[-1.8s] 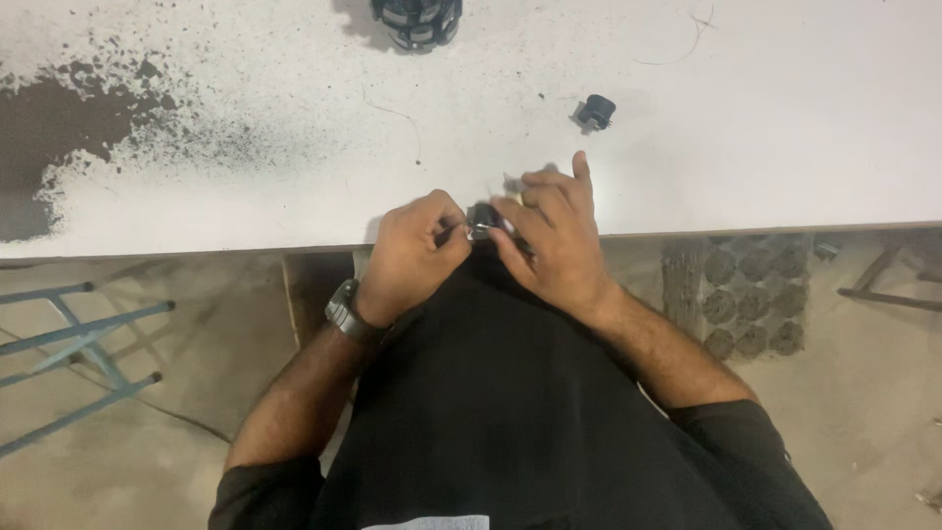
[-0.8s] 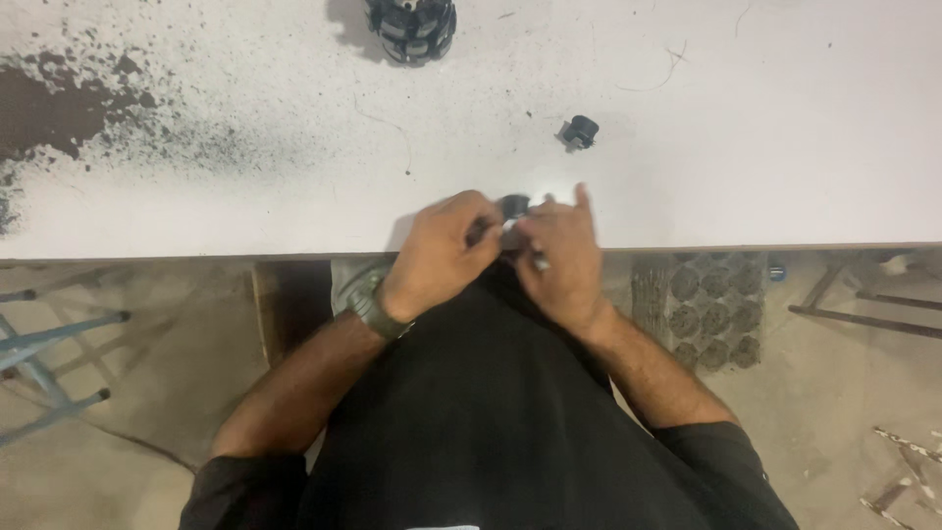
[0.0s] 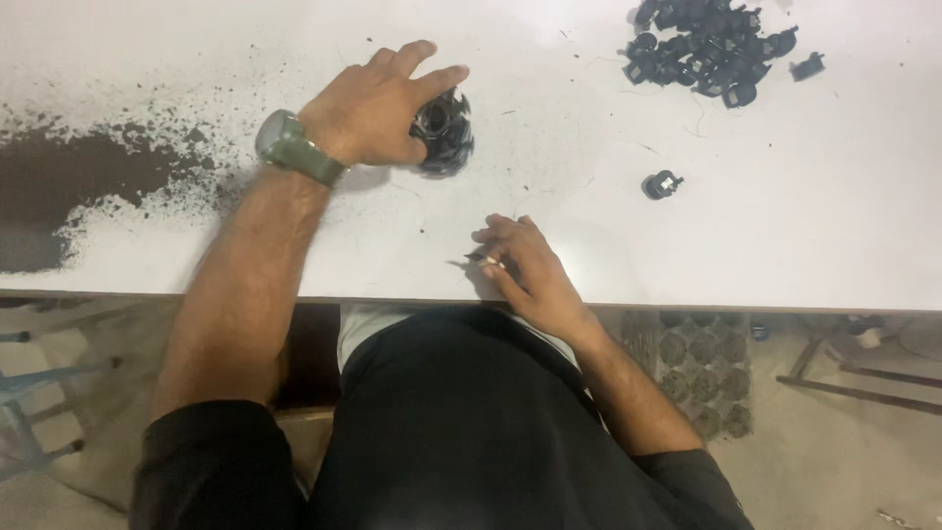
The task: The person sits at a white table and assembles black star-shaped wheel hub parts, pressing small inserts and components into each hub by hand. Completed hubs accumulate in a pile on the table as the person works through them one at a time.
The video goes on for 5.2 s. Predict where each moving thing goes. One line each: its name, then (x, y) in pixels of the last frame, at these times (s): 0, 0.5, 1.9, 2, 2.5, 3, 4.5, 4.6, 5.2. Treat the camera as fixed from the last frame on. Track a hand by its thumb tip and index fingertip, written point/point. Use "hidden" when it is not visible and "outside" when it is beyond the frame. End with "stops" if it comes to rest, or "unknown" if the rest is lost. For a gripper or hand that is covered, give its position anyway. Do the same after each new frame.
small blade tool with taped handle: (487, 258) (559, 248) (513, 287) (512, 286) (511, 294) (520, 285) hidden hidden hidden
black star-shaped hub: (434, 119) (452, 230) (495, 262) (492, 261) (487, 264) (495, 272) (504, 280) (508, 278) (511, 273)
left hand: (425, 159)/(456, 60) (471, 274)/(452, 184) (486, 273)/(481, 269) (481, 274)/(476, 270) (481, 275)/(479, 270) (477, 264)/(479, 249) (470, 245)/(468, 240) (466, 254)/(465, 248) (457, 268)/(461, 255)
right hand: (494, 264)/(495, 249) (553, 260)/(572, 241) (504, 287)/(510, 271) (503, 287)/(509, 271) (504, 289)/(504, 273) (511, 279)/(517, 270) (497, 287)/(504, 268) stops

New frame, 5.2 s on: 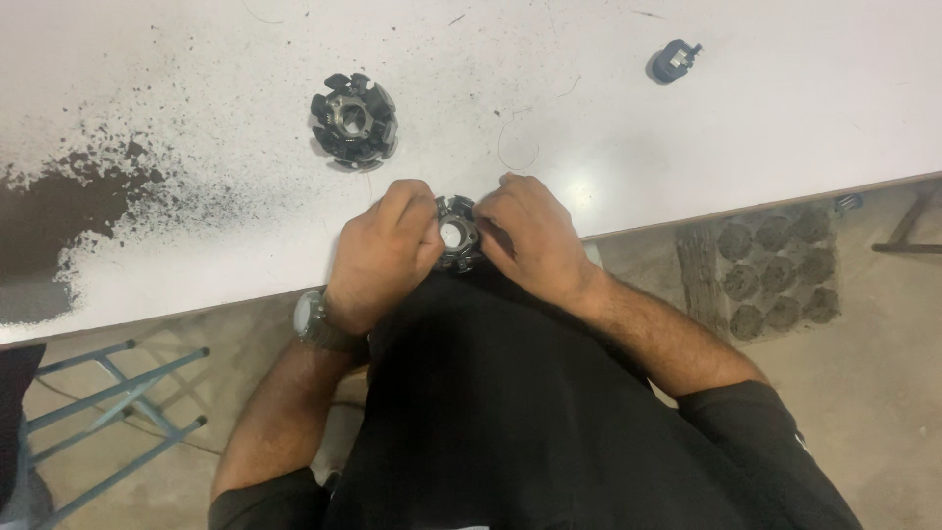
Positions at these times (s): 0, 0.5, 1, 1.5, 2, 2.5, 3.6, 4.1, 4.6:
small blade tool with taped handle: hidden (495, 233) (492, 246) (496, 249) (546, 195) (606, 131) (513, 218) (504, 245) (489, 241)
black star-shaped hub: (452, 234) (455, 236) (456, 239) (455, 238) (461, 239) (618, 48) stops
black star-shaped hub: (353, 118) (353, 118) (353, 118) (353, 118) (353, 118) (398, 144) (459, 222) (462, 233) (453, 231)
left hand: (431, 221)/(431, 205) (443, 216)/(441, 208) (439, 230)/(436, 224) (437, 236)/(433, 228) (450, 250)/(447, 236) (437, 185)/(384, 106) (468, 250)/(464, 199) (464, 237)/(452, 225) (459, 238)/(450, 229)
right hand: (481, 227)/(481, 211) (481, 235)/(484, 220) (478, 246)/(476, 231) (481, 247)/(479, 231) (484, 240)/(473, 232) (597, 132)/(603, 118) (505, 222)/(512, 204) (494, 244)/(493, 230) (484, 244)/(479, 225)

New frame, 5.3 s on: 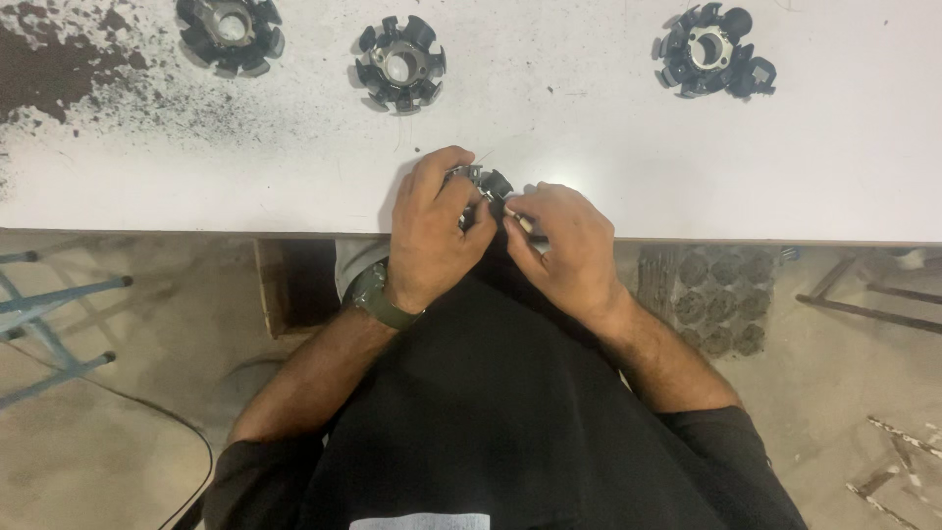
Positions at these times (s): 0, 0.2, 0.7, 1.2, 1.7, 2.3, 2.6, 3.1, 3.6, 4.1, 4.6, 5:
small blade tool with taped handle: (523, 222) (524, 226) (521, 225) (513, 221) (519, 213) (520, 212) (520, 224) (514, 233) (506, 228) (580, 182) (579, 159) (503, 204)
black star-shaped hub: (477, 200) (477, 201) (478, 201) (481, 200) (474, 204) (475, 209) (482, 210) (487, 209) (486, 208) (555, 174) (644, 110) (644, 110)
black star-shaped hub: (397, 65) (397, 65) (397, 65) (397, 65) (397, 65) (397, 65) (397, 65) (397, 65) (397, 65) (397, 65) (461, 183) (467, 185)
left hand: (479, 205)/(474, 196) (482, 206)/(474, 197) (476, 209)/(473, 200) (475, 204)/(474, 195) (472, 196)/(464, 178) (459, 197)/(467, 180) (469, 196)/(471, 179) (471, 203)/(468, 189) (463, 213)/(465, 202) (438, 96)/outside (480, 213)/(470, 162) (460, 189)/(453, 173)
right hand: (510, 222)/(514, 202) (511, 225)/(518, 207) (508, 224)/(512, 206) (510, 223)/(507, 208) (507, 210)/(515, 198) (506, 217)/(514, 199) (507, 222)/(513, 206) (500, 228)/(504, 213) (496, 227)/(501, 215) (569, 177)/(576, 168) (580, 167)/(592, 155) (494, 205)/(499, 186)

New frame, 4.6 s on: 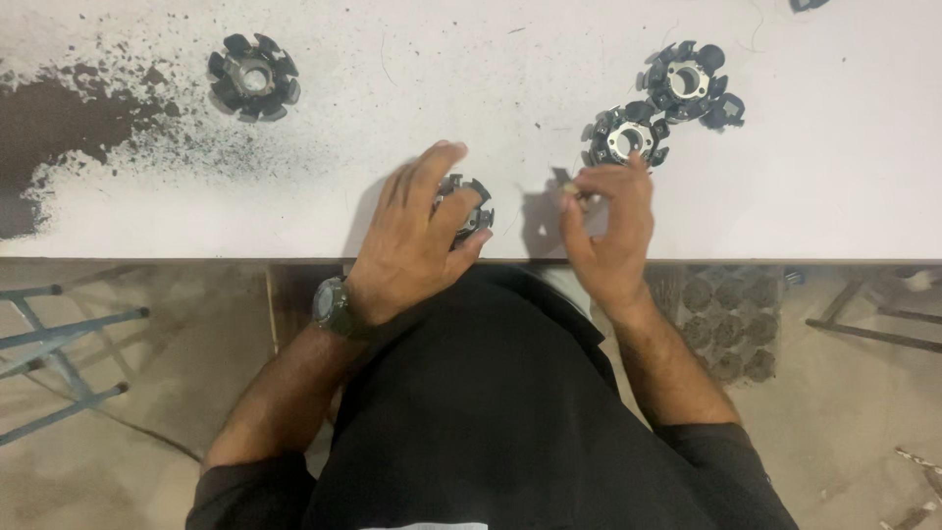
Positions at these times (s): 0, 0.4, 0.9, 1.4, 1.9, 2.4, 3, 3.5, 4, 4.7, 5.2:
small blade tool with taped handle: (568, 187) (498, 230) (492, 224) (496, 224) (510, 223) (502, 215) (500, 218) (493, 227) (560, 194) (652, 149) (570, 224)
black star-shaped hub: (456, 211) (463, 213) (459, 212) (462, 210) (456, 214) (460, 212) (461, 217) (467, 221) (473, 222) (628, 158) (638, 153)
black star-shaped hub: (253, 78) (253, 78) (253, 78) (253, 78) (253, 78) (253, 78) (253, 78) (253, 78) (253, 78) (354, 147) (470, 232)
left hand: (476, 238)/(465, 192) (458, 217)/(451, 202) (463, 218)/(458, 207) (462, 212)/(454, 209) (443, 211)/(428, 197) (448, 205)/(443, 185) (453, 206)/(455, 191) (452, 213)/(449, 203) (455, 225)/(455, 214) (394, 207)/(336, 74) (512, 259)/(453, 168)
right hand: (570, 195)/(580, 183) (490, 231)/(494, 213) (485, 222)/(487, 206) (487, 223)/(486, 208) (499, 216)/(501, 205) (491, 220)/(495, 203) (488, 222)/(491, 205) (485, 228)/(483, 212) (485, 228)/(483, 216) (647, 149)/(658, 137) (571, 230)/(583, 217)

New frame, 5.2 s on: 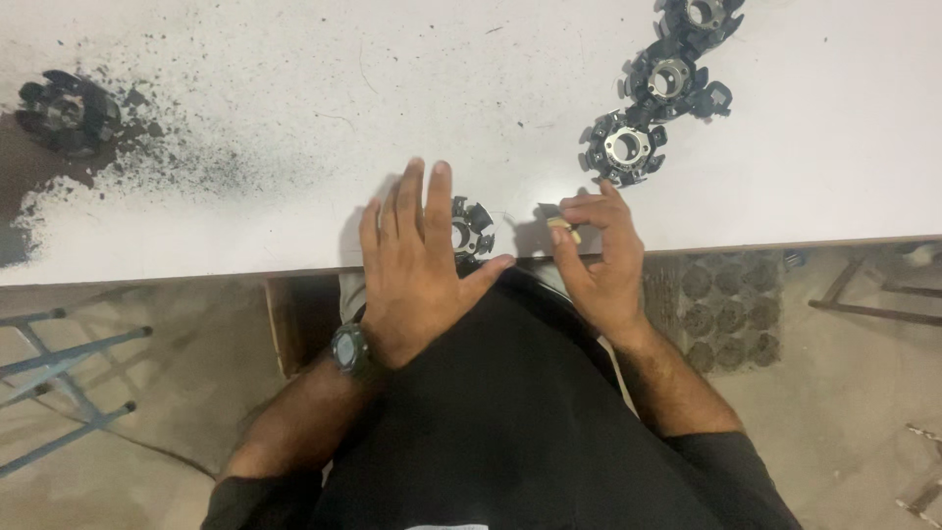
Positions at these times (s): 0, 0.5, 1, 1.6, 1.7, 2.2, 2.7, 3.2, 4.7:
small blade tool with taped handle: (559, 222) (499, 246) (497, 248) (500, 245) (501, 249) (509, 246) (503, 236) (501, 232) (493, 244)
left hand: (502, 261)/(436, 173) (459, 236)/(454, 224) (458, 242)/(455, 232) (464, 234)/(460, 228) (464, 233)/(460, 227) (450, 228)/(439, 202) (458, 233)/(445, 213) (458, 225)/(446, 208) (447, 223)/(448, 209)
right hand: (561, 228)/(571, 214) (490, 249)/(493, 232) (487, 246)/(488, 231) (489, 245)/(490, 227) (490, 246)/(491, 228) (496, 238)/(500, 224) (492, 232)/(498, 220) (490, 231)/(496, 218) (481, 244)/(482, 228)

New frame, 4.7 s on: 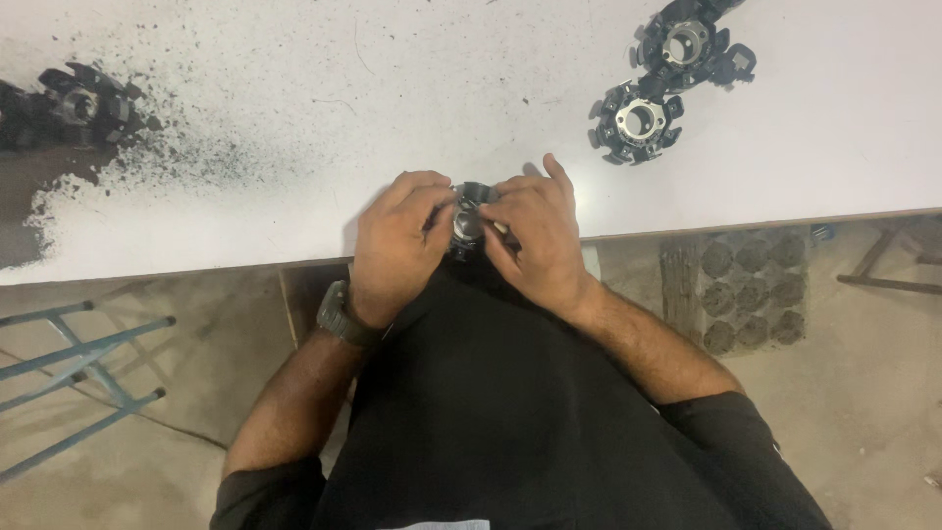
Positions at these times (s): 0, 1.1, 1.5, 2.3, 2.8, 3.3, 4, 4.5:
small blade tool with taped handle: (499, 228) (634, 101) (580, 147) (520, 203) (510, 217) (505, 211) (500, 216) (505, 204)
black star-shaped hub: (468, 221) (575, 19) outside stops
black star-shaped hub: (85, 105) (60, 98) (232, 97) (471, 202) (470, 205) (467, 202) (463, 203) (459, 210)
left hand: (450, 208)/(451, 193) (148, 72)/outside (300, 134)/(169, 15) (473, 201)/(470, 172) (470, 207)/(468, 189) (477, 204)/(471, 193) (469, 204)/(463, 200) (452, 197)/(449, 175)
right hand: (487, 229)/(486, 212) (644, 112)/(657, 99) (583, 156)/(594, 143) (513, 204)/(518, 185) (499, 216)/(504, 199) (498, 212)/(500, 195) (493, 215)/(491, 201) (496, 201)/(499, 190)

